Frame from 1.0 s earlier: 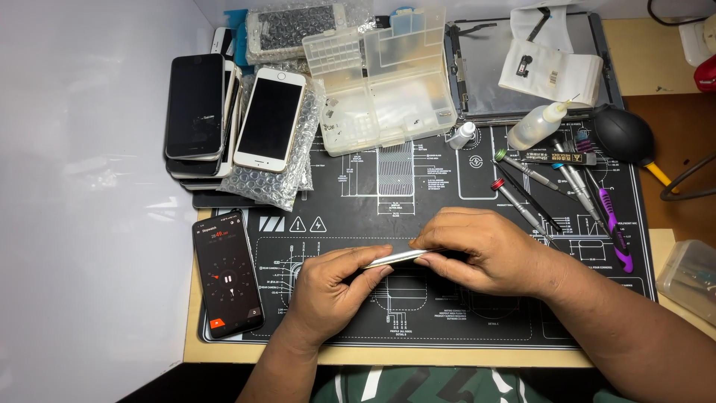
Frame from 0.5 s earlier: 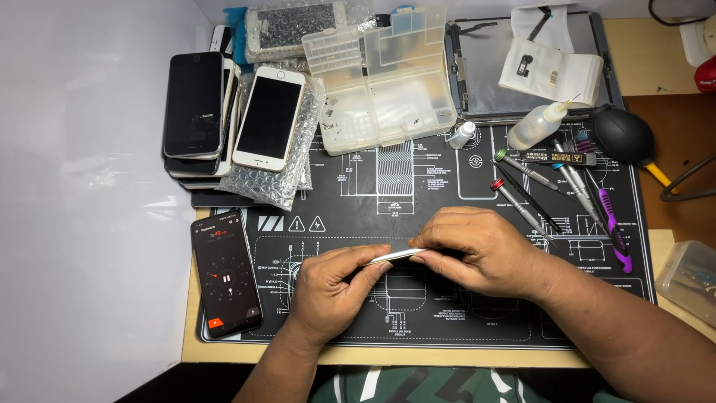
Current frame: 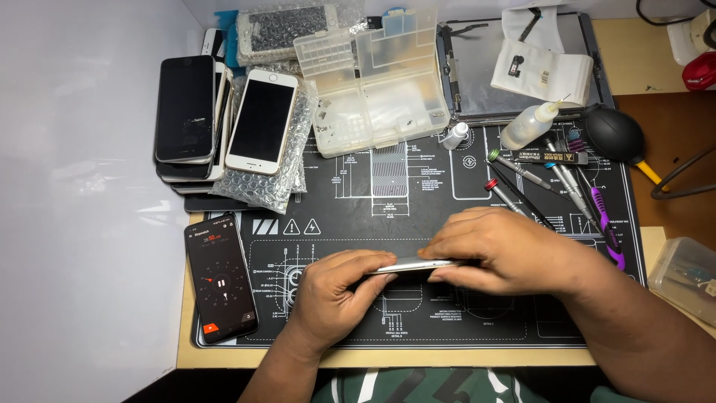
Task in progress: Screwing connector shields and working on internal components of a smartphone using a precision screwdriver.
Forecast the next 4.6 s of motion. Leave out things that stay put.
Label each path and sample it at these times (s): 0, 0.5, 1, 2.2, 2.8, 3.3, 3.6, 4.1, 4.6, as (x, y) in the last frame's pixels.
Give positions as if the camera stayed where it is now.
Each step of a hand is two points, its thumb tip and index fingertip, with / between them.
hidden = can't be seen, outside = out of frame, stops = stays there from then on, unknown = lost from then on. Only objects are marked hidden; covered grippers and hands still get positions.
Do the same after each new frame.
white smartphone with cracked screen: (409, 265) (404, 276) (366, 272) (366, 271) (357, 266) stops
silver precision screwdriver with red cap: (510, 204) (510, 204) (510, 204) (502, 207) (498, 193) (464, 191) (466, 192) (476, 186) (474, 186)
left hand: (394, 274)/(395, 261) (379, 286)/(393, 274) (367, 283)/(341, 251) (408, 284)/(386, 231) (406, 290)/(391, 228) (411, 296)/(392, 234) stops
right hand: (433, 280)/(416, 260) (449, 237)/(419, 218) (529, 188)/(529, 185) (502, 217)/(510, 217) (505, 210)/(503, 205) (469, 201)/(454, 176) (468, 201)/(460, 184) (480, 194)/(470, 177) (480, 191)/(472, 174)

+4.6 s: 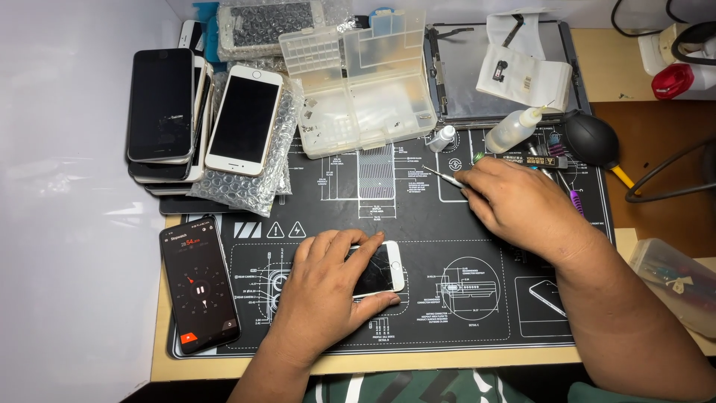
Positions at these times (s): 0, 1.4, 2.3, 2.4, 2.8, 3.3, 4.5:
silver precision screwdriver with red cap: (470, 190) (451, 208) (447, 213) (447, 213) (447, 213) (445, 217) (435, 205)
right hand: (466, 193)/(459, 176) (454, 214)/(440, 200) (449, 219)/(437, 205) (447, 220)/(437, 205) (446, 220)/(435, 205) (445, 221)/(431, 208) (433, 209)/(421, 194)

